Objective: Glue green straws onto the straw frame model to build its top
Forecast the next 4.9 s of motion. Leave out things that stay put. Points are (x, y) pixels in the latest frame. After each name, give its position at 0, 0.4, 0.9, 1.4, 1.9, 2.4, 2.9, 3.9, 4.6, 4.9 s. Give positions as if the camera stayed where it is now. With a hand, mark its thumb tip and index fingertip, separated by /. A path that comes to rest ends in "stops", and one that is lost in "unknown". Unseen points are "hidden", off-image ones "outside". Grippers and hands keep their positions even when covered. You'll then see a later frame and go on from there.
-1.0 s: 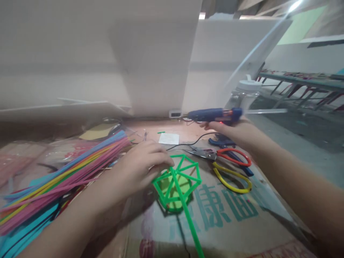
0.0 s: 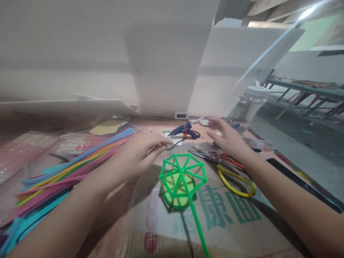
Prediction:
green straw frame model: (181, 181) (181, 182) (185, 174) (186, 174) (186, 173) (185, 174) (185, 174) (186, 176) (184, 181) (185, 183)
left hand: (166, 148)/(173, 147) (175, 151)/(176, 151) (175, 155)/(172, 165) (176, 156)/(173, 165) (177, 156)/(173, 165) (175, 151)/(171, 164) (177, 155)/(172, 164) (179, 166)/(185, 151) (185, 176)/(186, 178) (182, 180)/(194, 179)
right hand: (206, 131)/(206, 123) outside/(202, 227) (213, 174)/(205, 167) (210, 170)/(197, 167) (210, 169)/(197, 167) (211, 174)/(202, 173) (209, 181)/(195, 173) (206, 183)/(194, 180) (195, 179)/(199, 185) (197, 176)/(202, 184)

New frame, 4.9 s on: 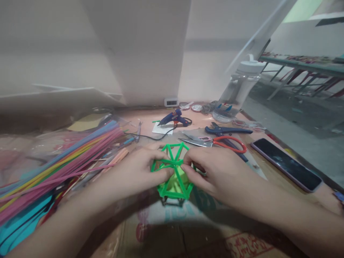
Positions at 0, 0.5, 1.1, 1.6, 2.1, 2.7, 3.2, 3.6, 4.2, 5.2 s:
green straw frame model: (173, 173) (173, 174) (173, 175) (174, 175) (173, 176) (166, 168) (166, 171) (168, 176) (167, 181) (167, 181)
left hand: (169, 171)/(182, 168) (176, 164)/(179, 172) (174, 162)/(171, 176) (172, 157)/(174, 166) (149, 182)/(160, 147) (136, 132)/(132, 136) (130, 123)/(128, 141) (114, 137)/(118, 159) (129, 139)/(124, 157) (140, 156)/(146, 148)
right hand: (184, 165)/(190, 172) (184, 167)/(192, 175) (191, 181)/(192, 186) (197, 184)/(190, 189) (198, 157)/(183, 134) (187, 166)/(187, 163) (188, 157)/(187, 158) (189, 154)/(186, 153) (189, 157)/(187, 152) (203, 147)/(199, 144)

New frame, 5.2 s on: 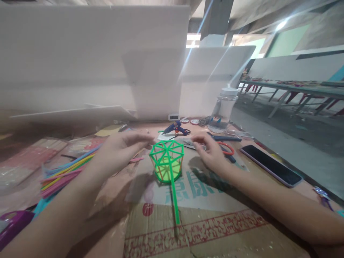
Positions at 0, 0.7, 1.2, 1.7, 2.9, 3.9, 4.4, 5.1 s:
left hand: (151, 141)/(155, 140) (166, 155)/(174, 142) (155, 136)/(156, 135) (156, 143)/(165, 143) (167, 147)/(168, 155) (168, 152)/(166, 157) (164, 135)/(165, 144) (157, 130)/(155, 140)
right hand: (193, 142)/(191, 141) (183, 145)/(178, 148) unknown

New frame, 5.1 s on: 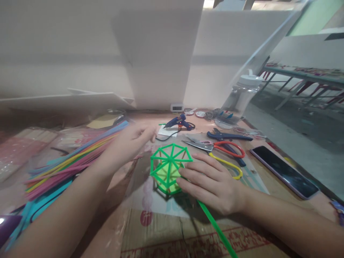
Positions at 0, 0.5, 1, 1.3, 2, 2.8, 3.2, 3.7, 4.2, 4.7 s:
left hand: (158, 131)/(155, 142) (168, 150)/(168, 161) (172, 155)/(168, 164) (170, 157)/(167, 165) (172, 158)/(169, 166) (152, 125)/(156, 129) (157, 133)/(153, 145) (166, 148)/(169, 146) (164, 178)/(172, 150) (166, 156)/(174, 152)
right hand: (194, 193)/(179, 183) (194, 193)/(179, 184) (193, 195)/(179, 185) (186, 193)/(176, 182) (180, 190)/(177, 183) (191, 195)/(181, 190) (189, 188)/(183, 183) (191, 190)/(184, 188) (194, 206)/(182, 199) (193, 179)/(184, 176)

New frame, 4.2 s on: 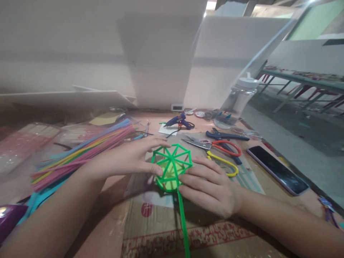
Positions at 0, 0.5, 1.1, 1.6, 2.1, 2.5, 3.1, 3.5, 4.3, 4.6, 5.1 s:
blue hot glue gun: (177, 120) (177, 120) (177, 120) (177, 120) (177, 120) (177, 120) (177, 120) (176, 120) (226, 137) (215, 154) (214, 155)
left hand: (165, 172)/(172, 147) (167, 151)/(174, 149) (174, 153)/(172, 160) (175, 153)/(172, 160) (173, 152)/(171, 159) (167, 138)/(167, 144) (167, 165)/(178, 165) (172, 163)/(180, 169) (169, 152)/(171, 155) (170, 155)/(173, 157) (173, 155)/(174, 158)
right hand: (192, 196)/(181, 191) (191, 173)/(183, 170) (188, 191)/(174, 183) (191, 200)/(180, 197) (187, 203)/(177, 199) (187, 201)/(177, 197) (195, 126)/(195, 115) (178, 125)/(179, 123) (229, 144)/(219, 148) (219, 169)/(214, 163) (214, 167)/(208, 158)

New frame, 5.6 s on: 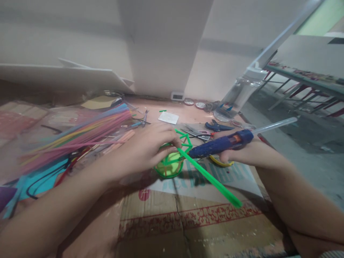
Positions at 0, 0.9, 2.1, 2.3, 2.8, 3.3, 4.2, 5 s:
blue hot glue gun: (220, 145) (220, 146) (230, 129) (231, 127) (188, 105) (183, 114) (183, 121) (176, 105)

